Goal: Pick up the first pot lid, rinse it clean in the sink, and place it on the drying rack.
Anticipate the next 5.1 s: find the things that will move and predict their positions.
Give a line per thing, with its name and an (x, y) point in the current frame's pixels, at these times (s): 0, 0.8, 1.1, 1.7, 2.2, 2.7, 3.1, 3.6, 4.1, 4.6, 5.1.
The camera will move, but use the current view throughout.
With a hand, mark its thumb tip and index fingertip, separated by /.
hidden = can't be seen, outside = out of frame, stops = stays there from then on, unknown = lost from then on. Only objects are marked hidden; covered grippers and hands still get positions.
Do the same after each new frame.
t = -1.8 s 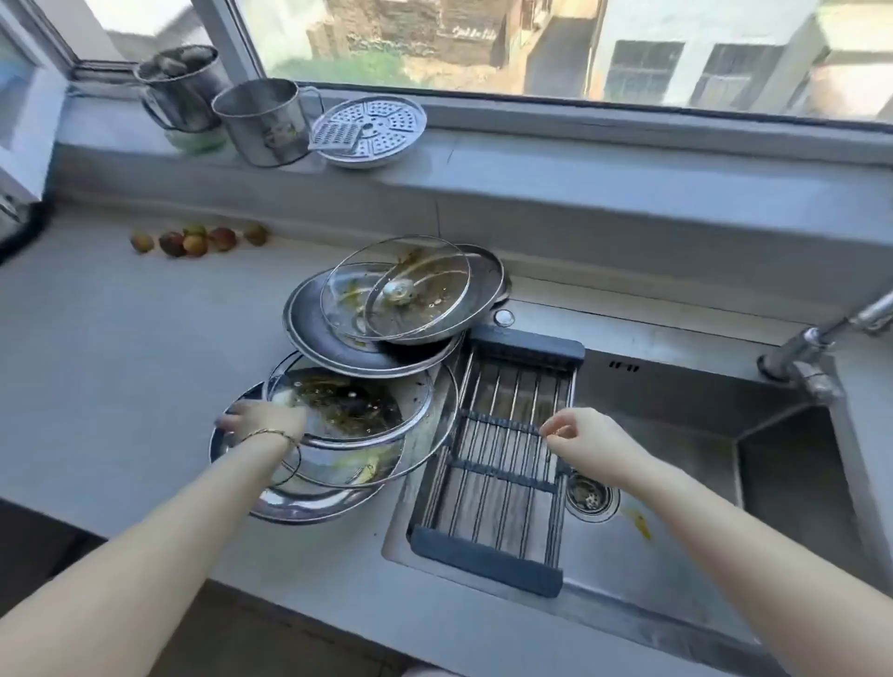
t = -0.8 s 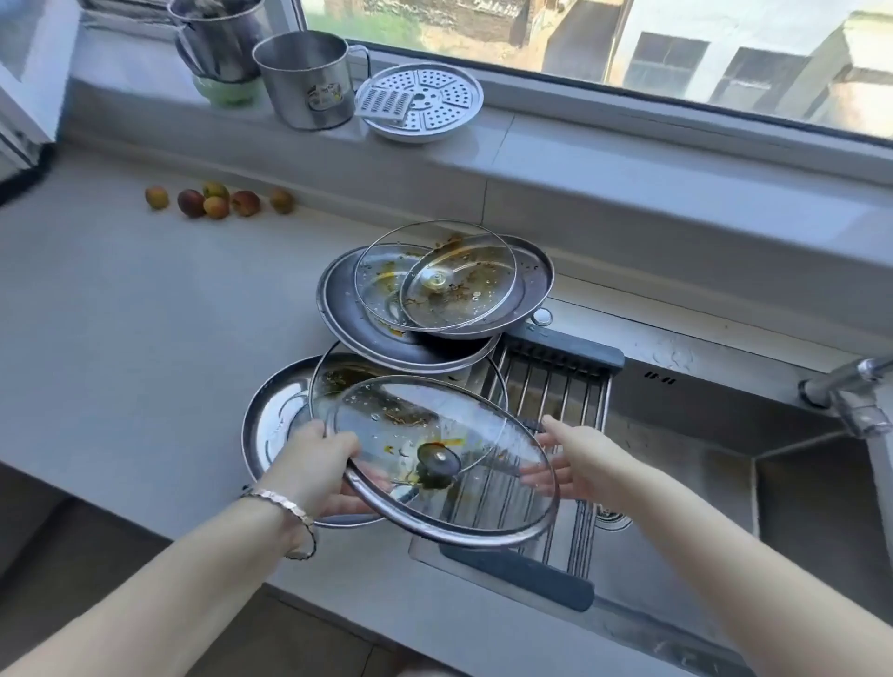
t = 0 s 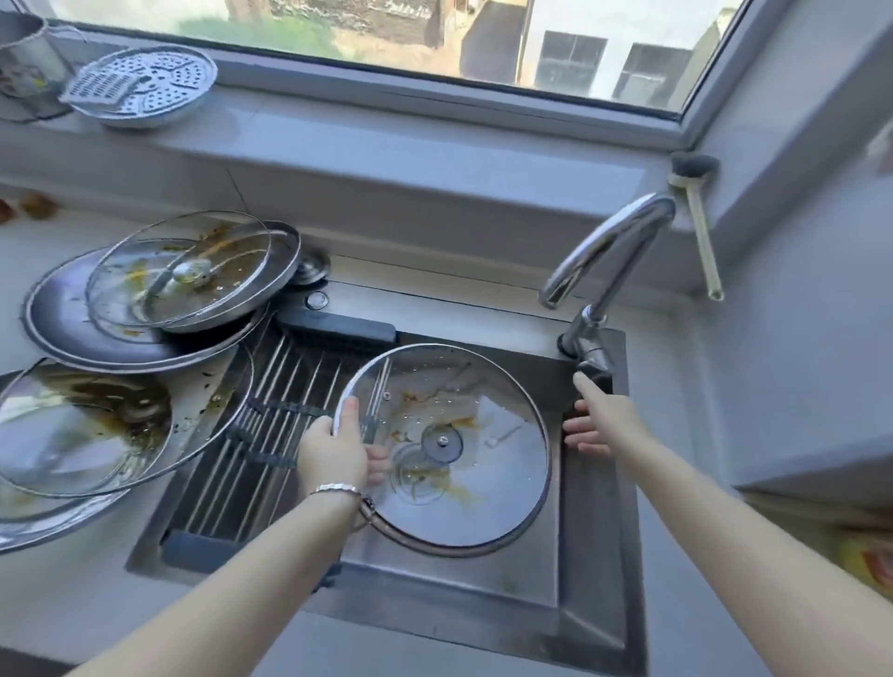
small glass lid with black knob: (442, 447) (473, 405) (476, 412) (492, 420) (486, 426) (481, 430) (468, 424) (491, 397) (486, 397) (428, 337) (431, 352)
left hand: (351, 394)/(352, 436) (396, 336)/(399, 372) (400, 340)/(404, 378) (411, 345)/(407, 385) (397, 356)/(405, 394) (387, 364)/(391, 405) (377, 359)/(384, 398) (396, 344)/(402, 391) (390, 340)/(399, 383) (337, 287)/(345, 331) (351, 295)/(348, 344)
right hand: (571, 374)/(567, 405) (587, 368)/(579, 384) (584, 373)/(565, 396) (417, 432)/(426, 374) (457, 395)/(490, 343) (441, 378)/(468, 329) (469, 374)/(492, 328) (416, 349)/(444, 296) (438, 348)/(476, 296) (460, 475)/(436, 440) (498, 465)/(473, 442)

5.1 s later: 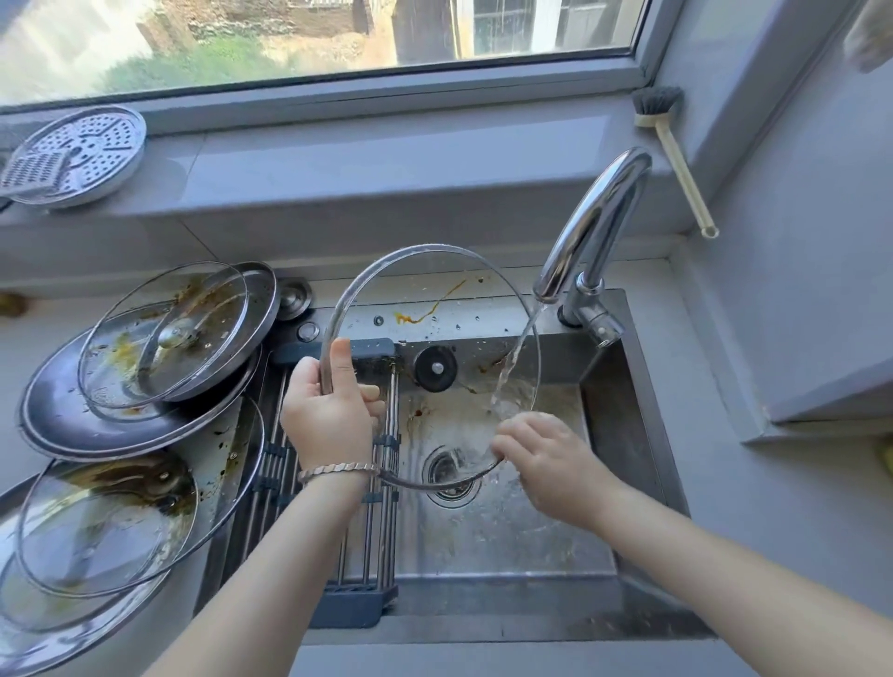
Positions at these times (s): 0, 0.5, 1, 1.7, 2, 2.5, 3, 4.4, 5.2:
small glass lid with black knob: (433, 366) (466, 480) (539, 475) (503, 425) (482, 442) (471, 437) (459, 405) (445, 407) (494, 422)
left hand: (336, 333)/(346, 383) (393, 442)/(401, 479) (513, 434)/(520, 469) (417, 365)/(453, 398) (405, 384)/(433, 425) (420, 385)/(457, 419) (358, 371)/(404, 392) (347, 387)/(392, 404) (402, 442)/(440, 463)
right hand: (527, 462)/(496, 444) (516, 501)/(515, 498) (512, 432)/(503, 426) (429, 390)/(432, 329) (414, 387)/(429, 339) (470, 337)/(503, 323) (511, 358)/(517, 332) (510, 474)/(486, 474) (550, 340)/(535, 329)

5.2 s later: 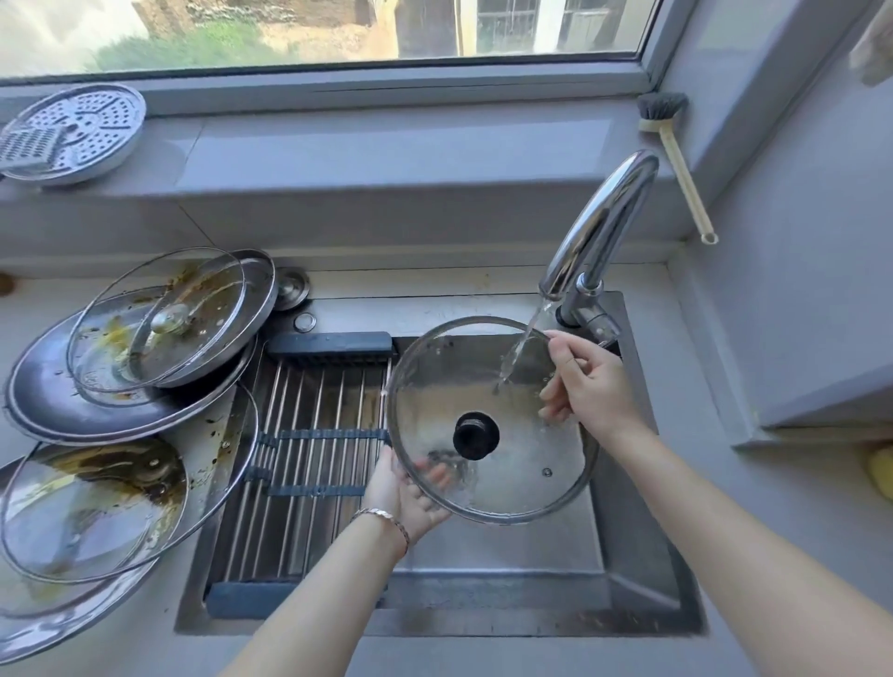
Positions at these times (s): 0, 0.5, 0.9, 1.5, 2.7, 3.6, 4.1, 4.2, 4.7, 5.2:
small glass lid with black knob: (493, 419) (437, 469) (489, 488) (483, 409) (441, 453) (526, 473) (505, 489) (487, 486) (362, 437) (350, 436)
left hand: (399, 436)/(436, 458) (441, 405)/(425, 431) (538, 503)/(505, 490) (377, 409)/(398, 402) (374, 449)/(384, 450) (395, 517)/(402, 519) (368, 527)/(378, 529) (348, 529)/(358, 531) (243, 532)/(253, 534) (238, 525)/(248, 526)
right hand: (552, 338)/(537, 327) (525, 412)/(507, 453) (559, 485)/(548, 464) (541, 429)/(549, 388) (549, 376)/(548, 359) (584, 430)/(588, 435) (562, 449)/(561, 443) (544, 445)/(542, 447) (398, 417)/(402, 421) (385, 430)/(391, 438)

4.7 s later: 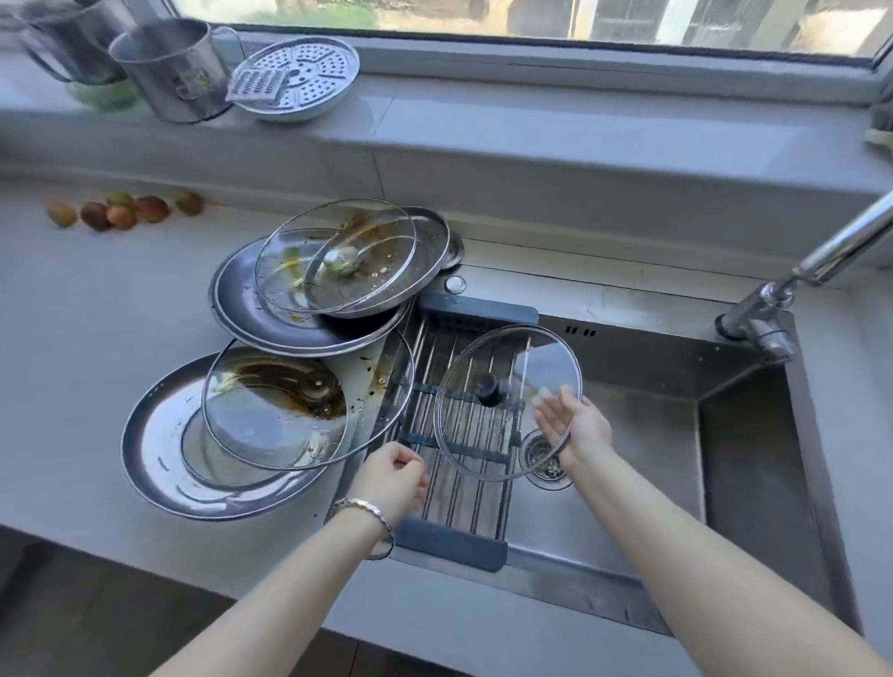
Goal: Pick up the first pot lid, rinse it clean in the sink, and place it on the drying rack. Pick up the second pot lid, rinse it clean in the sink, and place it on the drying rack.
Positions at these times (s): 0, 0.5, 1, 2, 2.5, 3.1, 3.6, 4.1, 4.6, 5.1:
small glass lid with black knob: (507, 402) (483, 400) stops
large glass lid with metal knob: (308, 389) (308, 389) (308, 389) (408, 456) (564, 434) (622, 402) (639, 399) (643, 397) (646, 403) (635, 399)
chrome faucet handle: (773, 342) (773, 342) (773, 342) (773, 342) (773, 342) (777, 336) (789, 342) (801, 339) (812, 341) (812, 341)
left hand: (413, 460)/(426, 463) (407, 453)/(421, 455) (341, 416)/(352, 419) (291, 398)/(308, 432) (454, 362)/(486, 416) (525, 327)/(559, 380) (545, 325)/(584, 378) (550, 323)/(587, 375) (550, 329)/(575, 382) (537, 347)/(579, 392)
right hand: (556, 389)/(562, 394) (529, 400)/(532, 410) (409, 380)/(426, 390) (516, 452)/(496, 440) (741, 399)/(719, 415) (761, 331)/(754, 359) (771, 352)/(760, 364) (782, 350)/(777, 366) (651, 389)/(677, 329) (685, 427)/(708, 360)

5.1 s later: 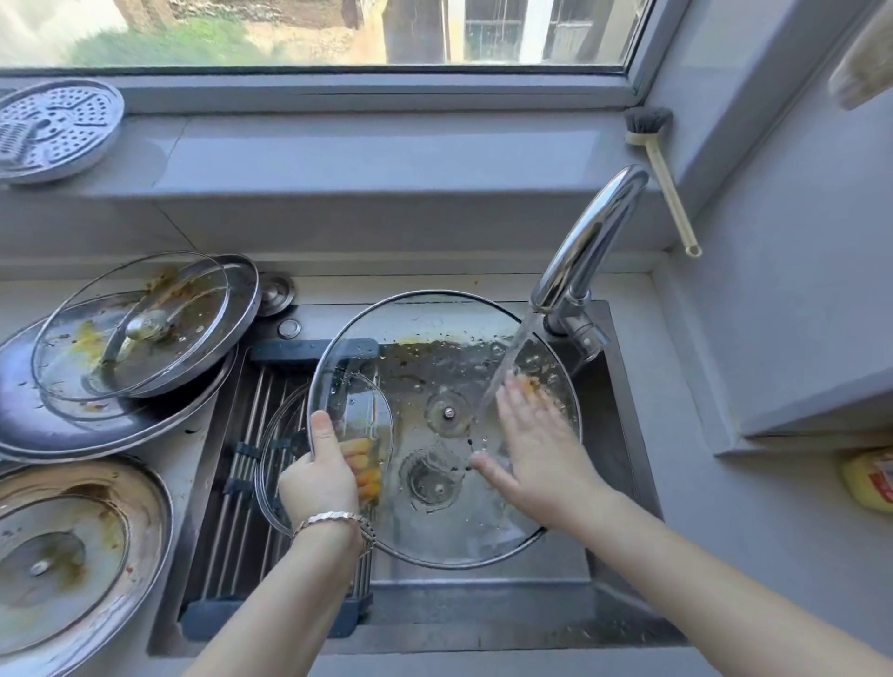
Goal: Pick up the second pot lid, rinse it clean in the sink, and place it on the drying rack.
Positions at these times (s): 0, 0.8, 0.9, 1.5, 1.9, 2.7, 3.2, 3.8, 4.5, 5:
large glass lid with metal knob: (446, 427) (477, 455) (497, 467) (498, 465) (481, 463) (438, 472) (474, 449) (441, 453) (448, 441) (443, 442)
left hand: (317, 405)/(371, 441) (344, 430)/(393, 471) (359, 432)/(406, 477) (359, 419)/(405, 470) (347, 422)/(395, 468) (330, 403)/(361, 462) (338, 407)/(387, 455) (323, 407)/(363, 457) (326, 390)/(365, 442) (320, 396)/(362, 446)
right hand: (468, 457)/(497, 379) (454, 385)/(492, 331) (435, 372)/(477, 316) (391, 419)/(397, 355) (437, 385)/(461, 325) (450, 399)/(500, 373) (409, 402)/(426, 343) (498, 463)/(481, 450) (573, 345)/(566, 359) (572, 342)/(560, 361)

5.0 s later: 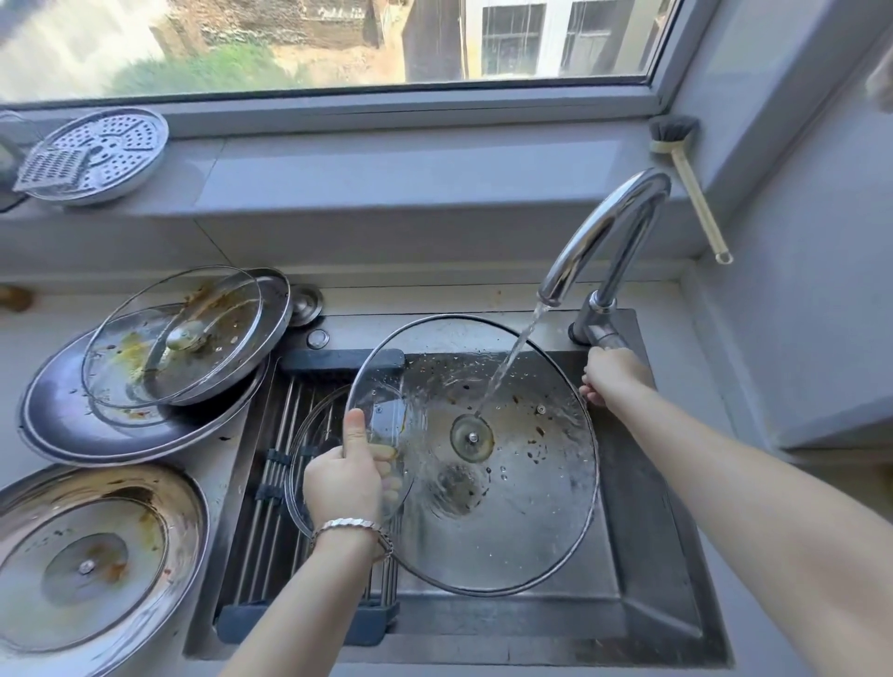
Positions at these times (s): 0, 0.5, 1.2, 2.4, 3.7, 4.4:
large glass lid with metal knob: (472, 451) (508, 482) (537, 491) (486, 463) (453, 428) (510, 461)
left hand: (351, 404)/(392, 454) (438, 486)/(445, 495) (524, 455)/(534, 483) (409, 384)/(444, 423) (332, 407)/(388, 419) (388, 402)/(432, 423)
right hand: (599, 351)/(586, 370) (466, 598)/(453, 507) (547, 450)/(521, 449) (420, 384)/(434, 327) (468, 490)/(482, 418) (408, 419)/(396, 368)

